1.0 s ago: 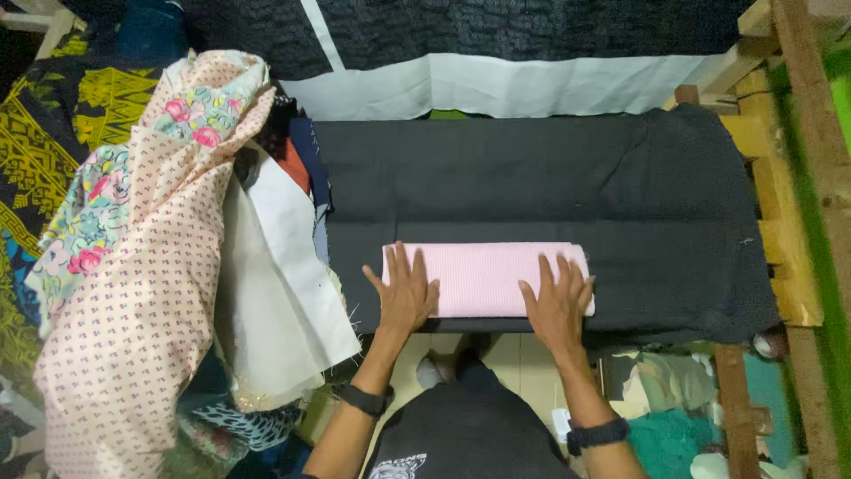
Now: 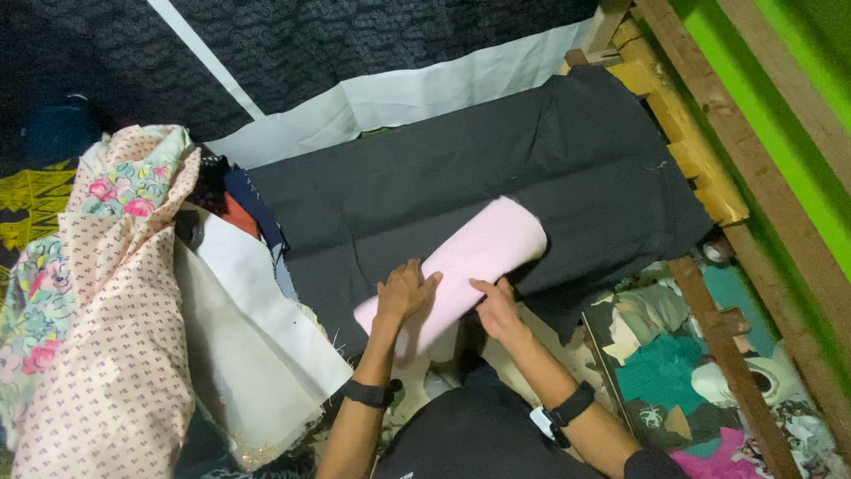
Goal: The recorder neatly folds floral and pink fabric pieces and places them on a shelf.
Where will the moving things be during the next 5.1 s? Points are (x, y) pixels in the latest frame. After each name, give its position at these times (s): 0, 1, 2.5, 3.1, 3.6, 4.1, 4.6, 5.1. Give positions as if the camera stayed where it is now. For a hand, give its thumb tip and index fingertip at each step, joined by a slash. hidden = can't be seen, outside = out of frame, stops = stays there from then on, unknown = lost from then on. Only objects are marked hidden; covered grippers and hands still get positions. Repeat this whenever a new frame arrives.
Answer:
light pink fabric piece: (455, 275) (433, 261) (438, 286) (436, 266) (442, 239) (441, 236) (438, 223) (439, 228)
left hand: (438, 275)/(415, 257) (428, 277)/(417, 235) (413, 318)/(420, 305) (420, 312)/(416, 293) (419, 249)/(409, 247) (402, 238)/(396, 240) (398, 225)/(384, 225) (429, 238)/(414, 216)
right hand: (473, 281)/(477, 268) (465, 274)/(460, 260) (457, 334)/(442, 294) (482, 280)/(466, 272) (460, 238)/(474, 233) (462, 221)/(479, 214) (458, 208)/(479, 195) (430, 236)/(432, 208)

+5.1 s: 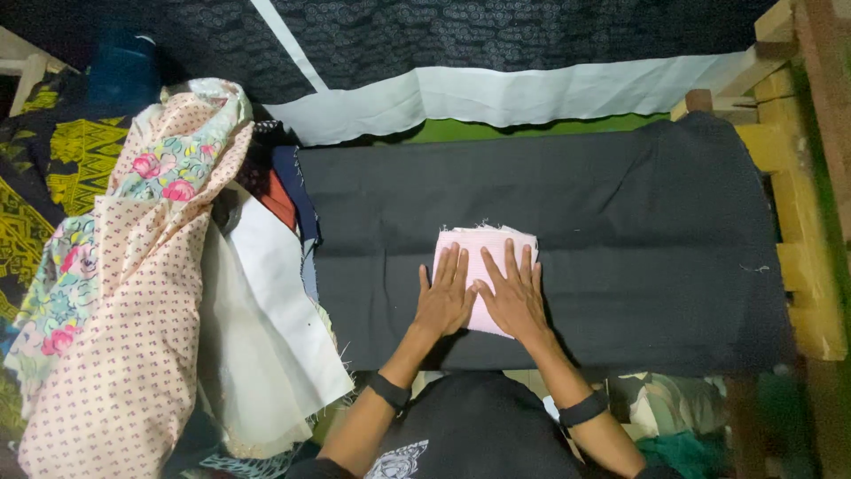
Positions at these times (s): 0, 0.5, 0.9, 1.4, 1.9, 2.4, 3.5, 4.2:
light pink fabric piece: (487, 277) (484, 284) (483, 284) (479, 361) (542, 396) (610, 418) outside outside
left hand: (474, 284)/(463, 252) (473, 292)/(457, 255) (462, 348)/(459, 290) (459, 341)/(457, 319) (517, 413)/(510, 362) (560, 426)/(568, 369) outside outside
right hand: (475, 283)/(485, 249) (481, 327)/(499, 268) (498, 344)/(494, 292) (531, 325)/(530, 300) (567, 399)/(583, 361) (638, 465)/(660, 412) outside outside

